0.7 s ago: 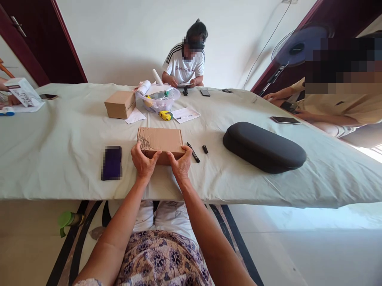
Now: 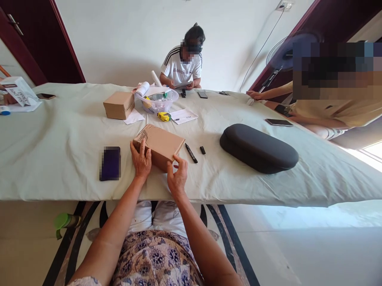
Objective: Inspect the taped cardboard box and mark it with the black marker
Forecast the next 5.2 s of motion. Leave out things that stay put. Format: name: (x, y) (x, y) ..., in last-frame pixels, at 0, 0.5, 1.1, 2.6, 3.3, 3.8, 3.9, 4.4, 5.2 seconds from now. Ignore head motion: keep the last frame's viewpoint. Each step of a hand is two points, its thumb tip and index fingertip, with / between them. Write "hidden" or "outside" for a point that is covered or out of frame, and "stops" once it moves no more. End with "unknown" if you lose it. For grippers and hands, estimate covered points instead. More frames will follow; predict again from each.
taped cardboard box with black scribbles: (159, 146) (165, 148) (166, 146) (163, 143) (162, 133) (162, 132) (158, 131) (168, 136) (165, 135)
left hand: (149, 149)/(142, 140) (146, 155)/(150, 144) (151, 156)/(151, 146) (143, 162)/(149, 157) (143, 141)/(143, 136) (157, 143)/(150, 132) (151, 140)/(146, 131) (142, 137)/(149, 143) (163, 146)/(157, 137)
right hand: (170, 162)/(174, 156) (151, 165)/(146, 156) (180, 159)/(184, 153) (172, 152)/(171, 145) (177, 150)/(181, 134) (172, 152)/(173, 138) (171, 152)/(171, 140) (182, 148)/(180, 140) (175, 149)/(178, 137)

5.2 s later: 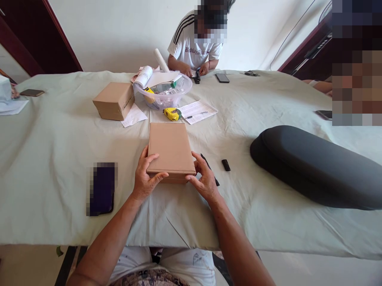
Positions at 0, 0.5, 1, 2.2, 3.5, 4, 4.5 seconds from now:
taped cardboard box with black scribbles: (170, 152) (165, 147) (177, 150) (168, 149) (163, 145) (174, 145) (170, 149)
left hand: (167, 173)/(159, 156) (151, 166)/(146, 152) (154, 161)/(152, 165) (150, 168)/(151, 154) (131, 159)/(135, 152) (143, 159)/(147, 157) (153, 170)/(147, 155)
right hand: (185, 174)/(190, 152) (190, 174)/(187, 155) (203, 174)/(199, 158) (175, 182)/(181, 154) (179, 183)/(181, 158) (190, 174)/(188, 160) (187, 181)/(185, 164)

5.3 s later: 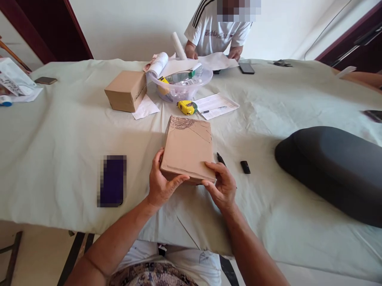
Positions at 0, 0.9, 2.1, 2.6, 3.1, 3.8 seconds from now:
black marker: (221, 161) (221, 161) (223, 163) (233, 163) (231, 164) (244, 180)
left hand: (189, 176)/(162, 150) (184, 174)/(163, 152) (167, 166)/(156, 149) unknown
right hand: (203, 180)/(204, 164) (211, 181)/(205, 163) (221, 170)/(215, 161) (231, 168)/(223, 159) (229, 164)/(226, 159) (219, 175)/(209, 164)

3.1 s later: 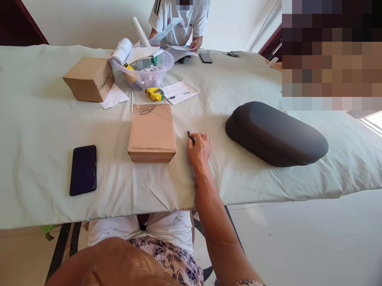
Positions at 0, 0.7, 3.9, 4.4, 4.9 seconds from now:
left hand: outside/(178, 258) (148, 156)/(136, 142) (148, 142)/(141, 135) (152, 143)/(145, 131) (155, 157)/(147, 132)
right hand: (192, 140)/(190, 137) (177, 145)/(171, 139) unknown

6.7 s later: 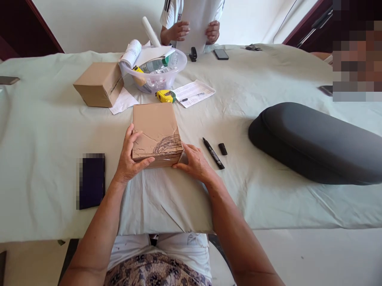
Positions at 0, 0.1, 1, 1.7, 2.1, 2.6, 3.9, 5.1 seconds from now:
taped cardboard box with black scribbles: (156, 135) (156, 134) (164, 134) (160, 140) (163, 124) (174, 134) (175, 145) (163, 135)
left hand: (155, 161)/(143, 135) (154, 159)/(135, 130) (163, 164)/(139, 134) (144, 166)/(140, 141) (120, 147)/(133, 133) (130, 145)/(136, 138) (136, 157)/(131, 135) (145, 149)/(138, 132)
right hand: (172, 165)/(173, 140) (172, 163)/(173, 142) (167, 160)/(190, 141) (197, 165)/(193, 143) (199, 144)/(203, 130) (209, 143)/(210, 131) (214, 145)/(215, 126) (174, 171)/(164, 159)

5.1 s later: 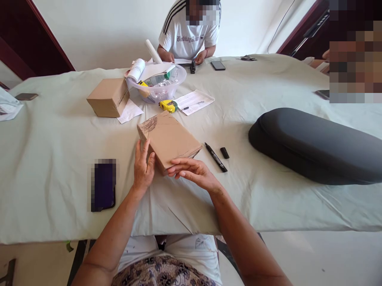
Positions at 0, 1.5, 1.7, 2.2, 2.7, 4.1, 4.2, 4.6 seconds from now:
taped cardboard box with black scribbles: (169, 141) (164, 135) (166, 135) (166, 133) (168, 133) (170, 132) (170, 134) (174, 135)
left hand: (153, 153)/(146, 139) (148, 156)/(143, 141) (144, 157)/(142, 141) (144, 152)/(148, 147) (170, 163)/(154, 148) (138, 149)/(144, 148) stops
right hand: (180, 173)/(171, 163) (192, 150)/(189, 144) (196, 151)/(191, 141) (176, 164)/(180, 143) (172, 163)/(187, 140) (190, 151)/(198, 139) (196, 147)/(203, 138) (207, 144)/(207, 136)

